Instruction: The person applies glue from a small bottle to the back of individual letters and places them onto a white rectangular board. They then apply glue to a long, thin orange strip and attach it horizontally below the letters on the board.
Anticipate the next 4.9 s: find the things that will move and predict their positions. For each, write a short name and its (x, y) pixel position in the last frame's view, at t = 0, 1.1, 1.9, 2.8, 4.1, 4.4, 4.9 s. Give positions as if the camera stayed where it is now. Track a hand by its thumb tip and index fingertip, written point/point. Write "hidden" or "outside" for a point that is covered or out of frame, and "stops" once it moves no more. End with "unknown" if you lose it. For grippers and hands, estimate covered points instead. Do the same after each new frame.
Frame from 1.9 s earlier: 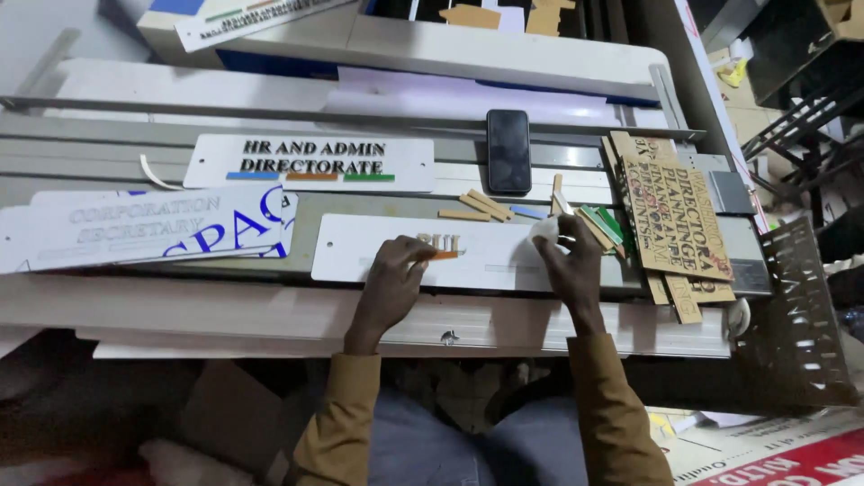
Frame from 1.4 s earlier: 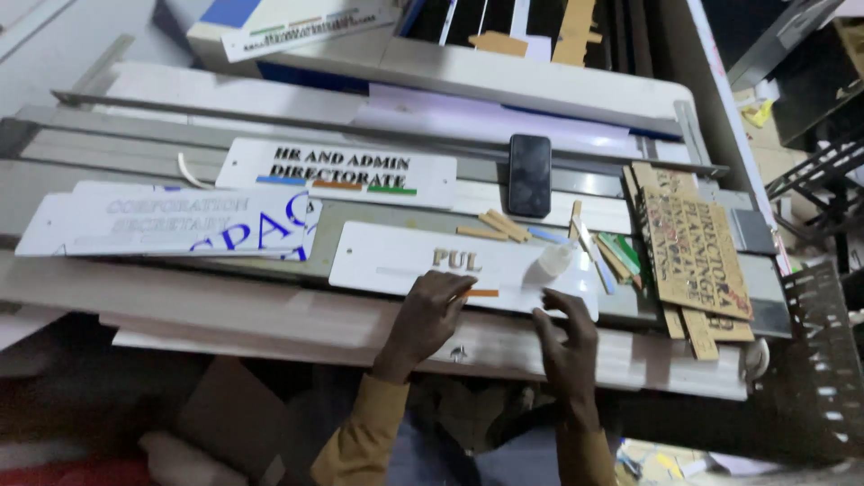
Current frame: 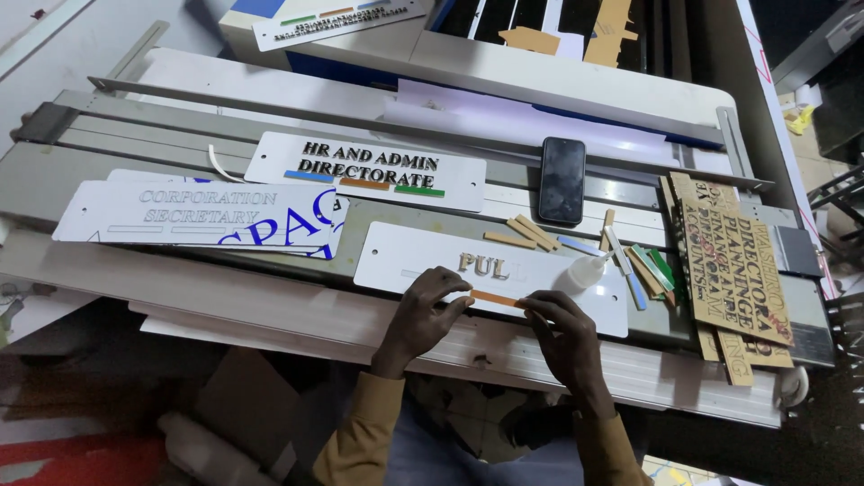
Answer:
left hand: (473, 300)/(472, 292) (454, 274)/(459, 273) (462, 282)/(469, 280) stops
right hand: (526, 314)/(516, 304) (523, 296)/(516, 290) stops

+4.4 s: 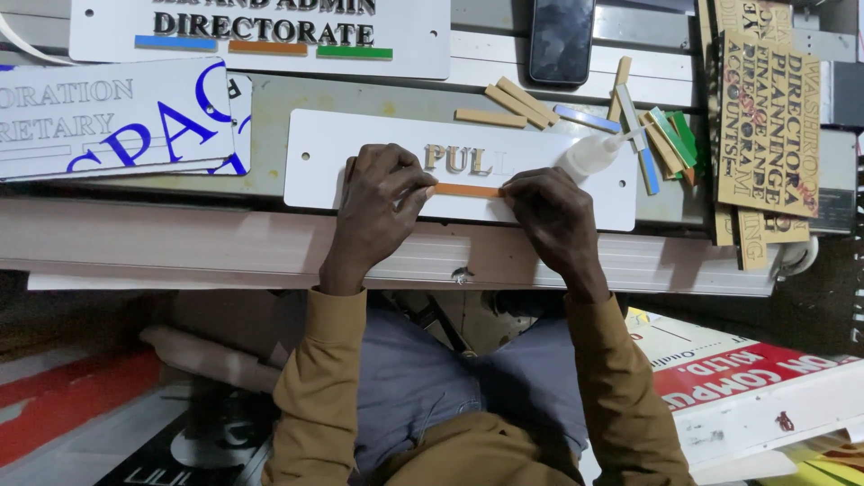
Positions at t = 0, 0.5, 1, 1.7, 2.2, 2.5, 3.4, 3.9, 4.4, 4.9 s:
right hand: (510, 199)/(503, 193) (509, 196)/(502, 192) (510, 199)/(503, 193) (509, 196)/(502, 191) (508, 198)/(501, 191) (508, 197)/(501, 192) (506, 198)/(500, 193) (533, 198)/(523, 186) (535, 204)/(522, 192) (522, 203)/(512, 194)

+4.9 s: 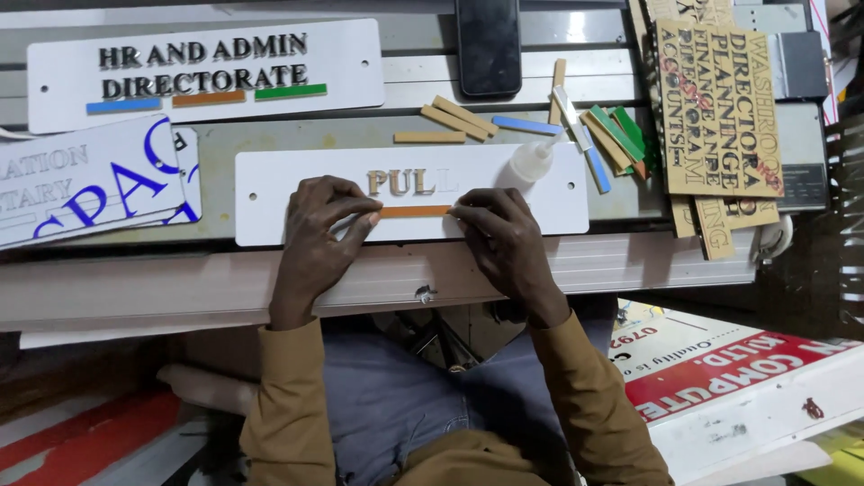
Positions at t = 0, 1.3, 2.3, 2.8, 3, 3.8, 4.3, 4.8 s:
left hand: (375, 215)/(380, 209) (378, 212)/(377, 215) (378, 214)/(377, 216) (378, 214)/(377, 215) (379, 214)/(378, 216) (378, 215)/(378, 217) (393, 250)/(383, 208) (393, 242)/(389, 211)
right hand: (464, 220)/(452, 212) (466, 221)/(450, 215) (467, 220)/(450, 214) (466, 220)/(450, 215) (466, 221)/(449, 214) (465, 222)/(450, 200) (454, 244)/(443, 210) (457, 241)/(439, 211)

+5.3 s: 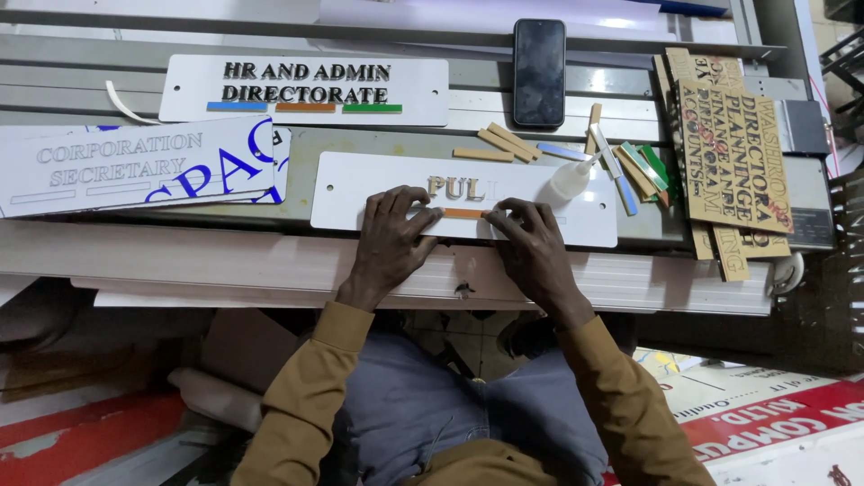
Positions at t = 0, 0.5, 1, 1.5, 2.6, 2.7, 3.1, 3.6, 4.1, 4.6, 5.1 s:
left hand: (436, 238)/(437, 216) (440, 239)/(437, 218) (450, 235)/(437, 220) (450, 238)/(461, 209) (456, 232)/(466, 203) (456, 233)/(466, 203) (459, 234)/(467, 207) (453, 230)/(467, 203) (448, 229)/(468, 204) (449, 230)/(466, 208) (448, 242)/(459, 211)
right hand: (501, 242)/(487, 218) (491, 240)/(479, 216) (495, 235)/(478, 221) (498, 230)/(477, 221) (486, 238)/(472, 219) (486, 237)/(472, 220) (485, 233)/(468, 220) (484, 241)/(478, 203) (475, 235)/(475, 208) (476, 230)/(472, 213) (491, 241)/(505, 203)

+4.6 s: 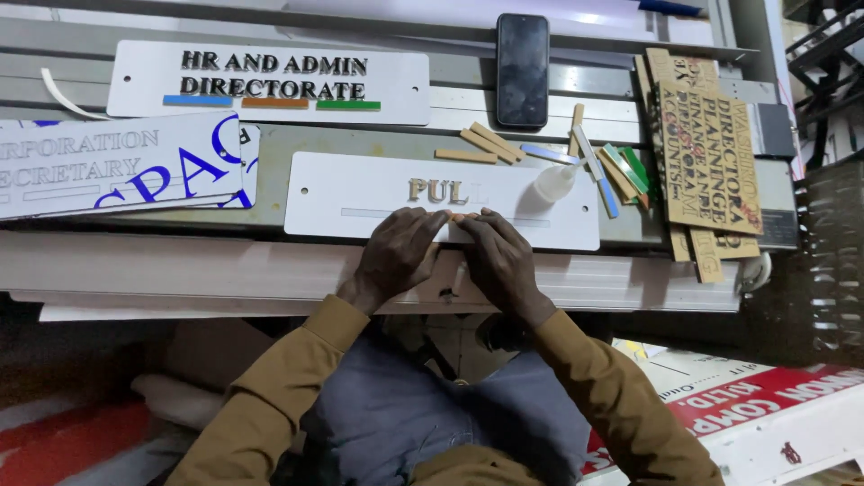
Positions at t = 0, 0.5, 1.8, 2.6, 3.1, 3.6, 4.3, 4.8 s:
left hand: (433, 233)/(451, 211) (431, 243)/(444, 213) (418, 244)/(421, 216) (436, 242)/(422, 219) (440, 245)/(422, 219) (444, 249)/(425, 223) (449, 243)/(449, 224) (446, 242)/(449, 223)
right hand: (461, 233)/(457, 216) (476, 243)/(491, 205) (486, 244)/(478, 218) (480, 246)/(477, 220) (478, 246)/(476, 218) (472, 251)/(474, 223) (480, 241)/(471, 219) (475, 240)/(469, 214)

